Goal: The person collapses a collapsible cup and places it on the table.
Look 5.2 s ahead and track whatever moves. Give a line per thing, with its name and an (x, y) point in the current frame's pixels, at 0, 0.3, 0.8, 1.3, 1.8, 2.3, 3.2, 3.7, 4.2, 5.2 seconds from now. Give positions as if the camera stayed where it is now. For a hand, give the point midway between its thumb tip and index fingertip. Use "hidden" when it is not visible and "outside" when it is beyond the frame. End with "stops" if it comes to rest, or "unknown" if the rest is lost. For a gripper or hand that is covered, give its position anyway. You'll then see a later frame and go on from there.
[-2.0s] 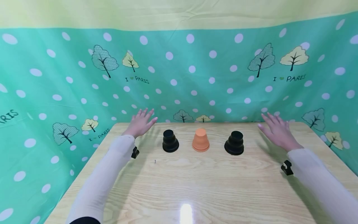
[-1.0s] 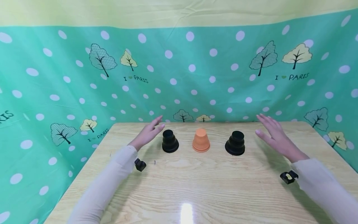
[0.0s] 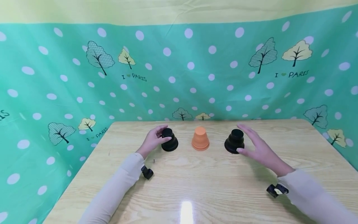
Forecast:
black collapsible cup: (169, 140) (170, 140) (177, 141) (190, 145) (200, 146) (201, 146) (203, 145) (203, 149) (203, 151) (205, 149)
left hand: (167, 132) (167, 133) (175, 135) (188, 140) (198, 143) (201, 143) (202, 144) (197, 135) (198, 138) (201, 139)
right hand: (237, 138) (228, 144) (218, 149) (210, 147) (207, 143) (208, 144) (209, 142) (209, 145) (208, 144) (208, 140)

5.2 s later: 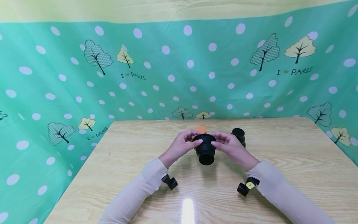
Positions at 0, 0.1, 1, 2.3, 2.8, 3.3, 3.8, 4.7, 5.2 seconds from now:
black collapsible cup: (205, 149) (205, 149) (204, 146) (208, 138) (205, 140) (205, 145) (204, 148) (205, 142) (205, 143)
right hand: (208, 140) (208, 140) (204, 137) (213, 131) (210, 134) (207, 136) (203, 141) (208, 136) (209, 135)

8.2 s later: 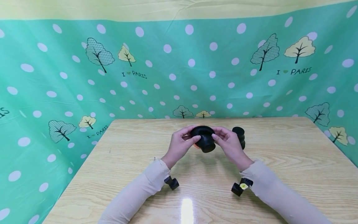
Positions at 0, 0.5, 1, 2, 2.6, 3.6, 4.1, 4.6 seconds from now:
left hand: (197, 132) (195, 131) (199, 133) (198, 131) (198, 133) (202, 140) stops
right hand: (210, 133) (207, 133) (203, 136) (208, 132) (206, 132) (206, 138) stops

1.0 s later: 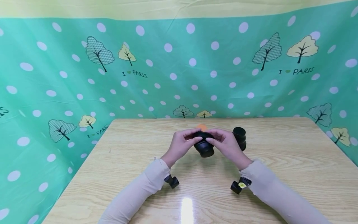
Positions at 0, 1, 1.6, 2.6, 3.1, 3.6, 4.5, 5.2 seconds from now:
black collapsible cup: (204, 144) (206, 141) (203, 141) (205, 144) (204, 144) (204, 143) (207, 136) (205, 137)
left hand: (200, 133) (199, 131) (198, 133) (203, 140) (202, 141) (202, 140) (201, 132) (201, 131)
right hand: (204, 136) (209, 132) (207, 133) (207, 138) (205, 139) (205, 139) (210, 132) (209, 132)

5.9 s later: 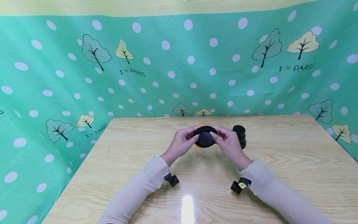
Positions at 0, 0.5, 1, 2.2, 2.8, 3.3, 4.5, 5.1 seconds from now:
right hand: (208, 132) (210, 132) (205, 138) (207, 131) (206, 136) (203, 140) (210, 130) (206, 135)

